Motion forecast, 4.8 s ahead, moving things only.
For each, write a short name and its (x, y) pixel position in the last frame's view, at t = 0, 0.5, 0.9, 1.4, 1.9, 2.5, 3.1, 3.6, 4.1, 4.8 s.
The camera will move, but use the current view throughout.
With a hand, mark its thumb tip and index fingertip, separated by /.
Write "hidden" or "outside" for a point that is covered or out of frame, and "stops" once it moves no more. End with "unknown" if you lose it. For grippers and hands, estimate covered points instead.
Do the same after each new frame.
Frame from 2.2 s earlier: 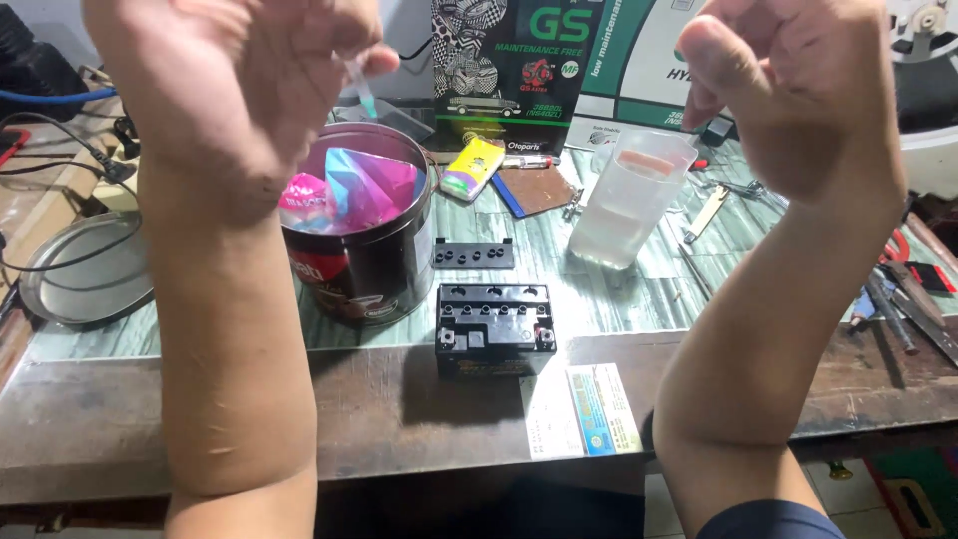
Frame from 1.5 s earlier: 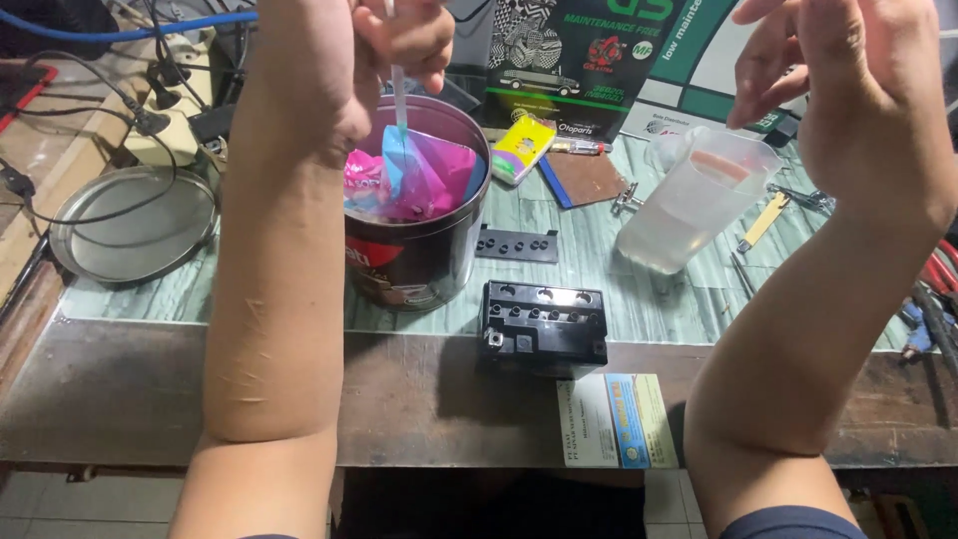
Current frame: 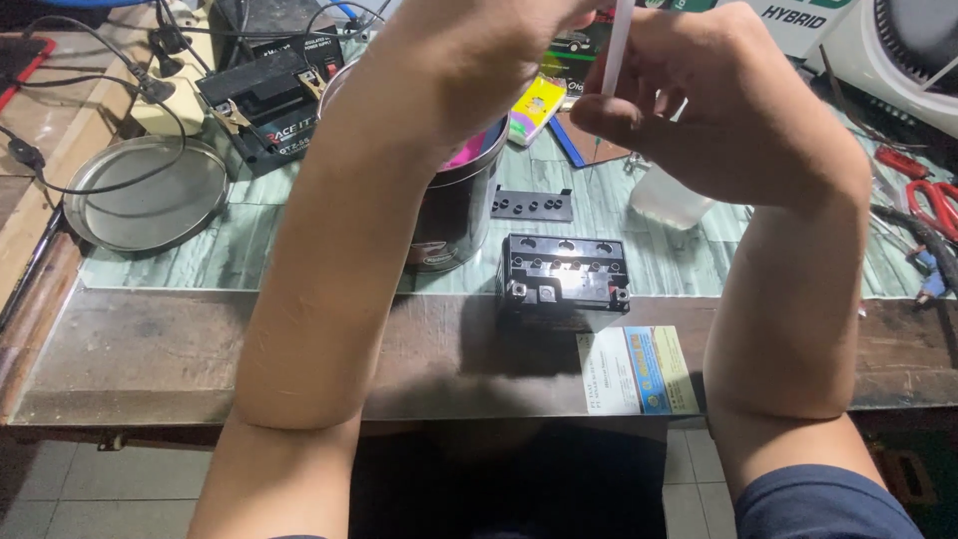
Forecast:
thin clear syringe with teal needle hub: (615, 54) (628, 205) (594, 218) (581, 215) (564, 240) (562, 242) (557, 245) (556, 243) (563, 232) (594, 202)
left hand: (586, 5)/(569, 26) (608, 69)/(680, 42) (628, 81)/(615, 82) (625, 208)/(622, 183) (573, 202)/(588, 201) (587, 167)/(598, 189) (629, 120)/(587, 168) (657, 123)/(646, 137) (677, 150)/(681, 107) (572, 203)/(554, 214)
right hand: (571, 115)/(603, 109) (587, 222)/(573, 232) (563, 231)/(553, 238) (556, 233)/(551, 231) (555, 224)/(548, 242) (558, 227)/(544, 241) (554, 229)/(541, 242) (550, 231)/(537, 240) (548, 231)/(538, 243) (550, 241)/(553, 205)

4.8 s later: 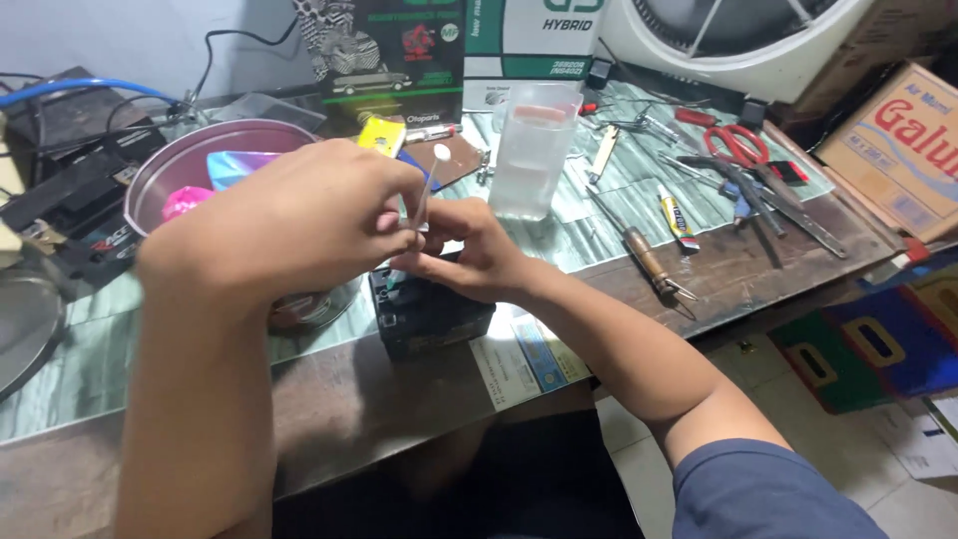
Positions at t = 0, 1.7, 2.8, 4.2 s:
thin clear syringe with teal needle hub: (416, 222) (170, 109) (145, 83) (176, 108)
left hand: (386, 229)/(374, 243) (118, 21)/(156, 91) (100, 49)/(220, 80) (133, 19)/(155, 117)
right hand: (396, 265)/(388, 233) (459, 170)/(427, 209) (455, 173)/(423, 216) (453, 175)/(423, 219)

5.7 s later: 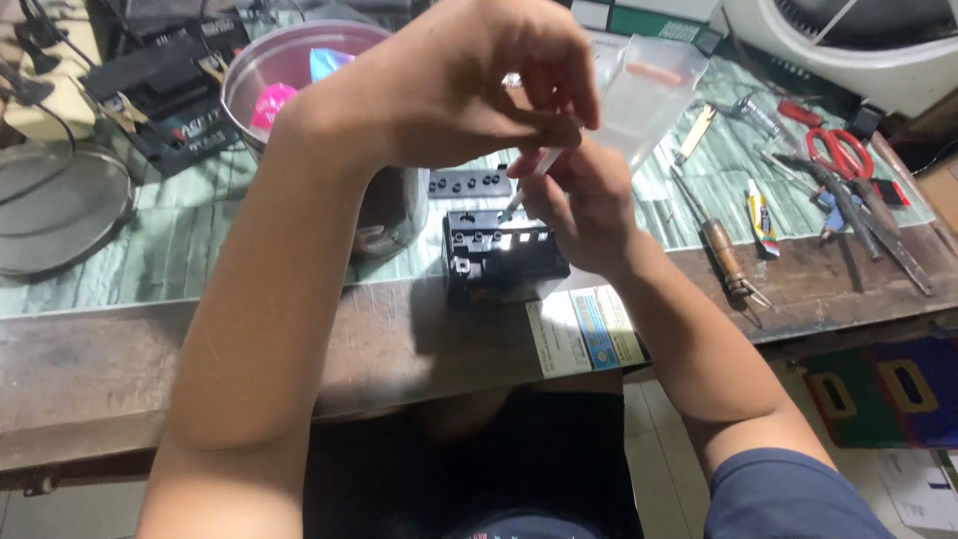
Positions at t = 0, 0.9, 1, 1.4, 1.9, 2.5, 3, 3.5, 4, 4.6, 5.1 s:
thin clear syringe with teal needle hub: (539, 169) (523, 178) (519, 177) (509, 199) (513, 202) (504, 192) (514, 189) (515, 186) (518, 183) stops
right hand: (529, 186)/(523, 174) (500, 195)/(501, 204) (495, 197)/(500, 209) (606, 153)/(534, 148) (538, 175)/(558, 173) (511, 177)/(535, 159) (550, 147)/(557, 152) (535, 145)/(542, 133) (537, 141)/(541, 117) (552, 114)/(544, 95) unknown

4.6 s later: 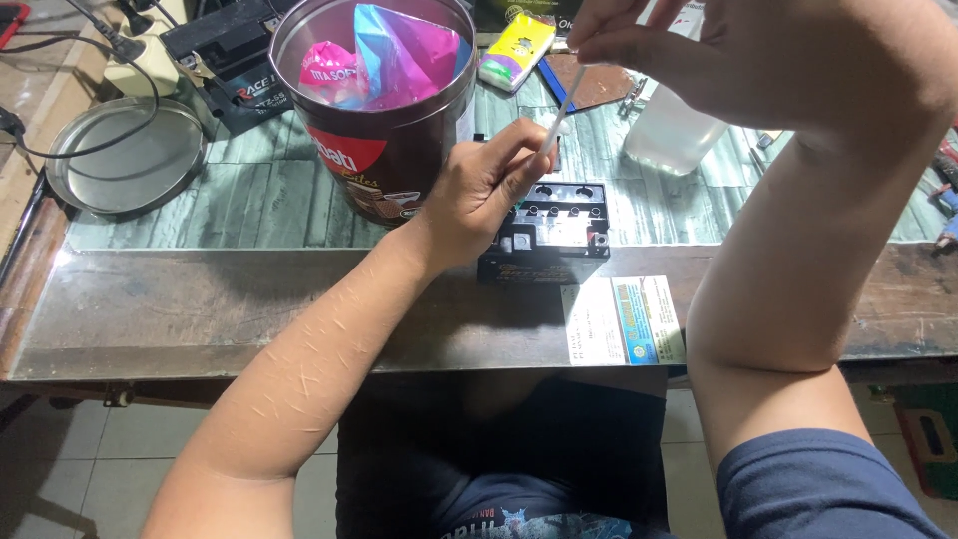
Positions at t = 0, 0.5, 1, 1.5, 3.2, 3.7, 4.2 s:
thin clear syringe with teal needle hub: (551, 138) (556, 137) (558, 131) (539, 111) hidden hidden outside
left hand: (545, 165)/(549, 173) (548, 169)/(549, 175) (543, 167)/(548, 172) (531, 154)/(534, 132) (541, 216)/(541, 197) (563, 224)/(565, 214) (571, 230)/(570, 210)

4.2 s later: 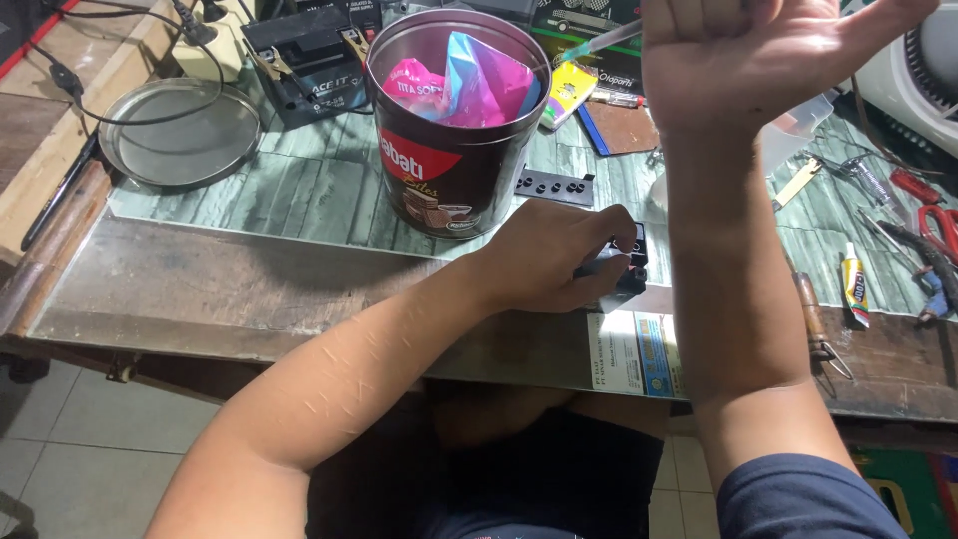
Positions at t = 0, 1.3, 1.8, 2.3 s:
thin clear syringe with teal needle hub: (614, 36) hidden (581, 73) (752, 154)
left hand: (619, 262)/(621, 243) (603, 252)/(611, 239) (602, 244)/(608, 239) (541, 227)/(562, 200)

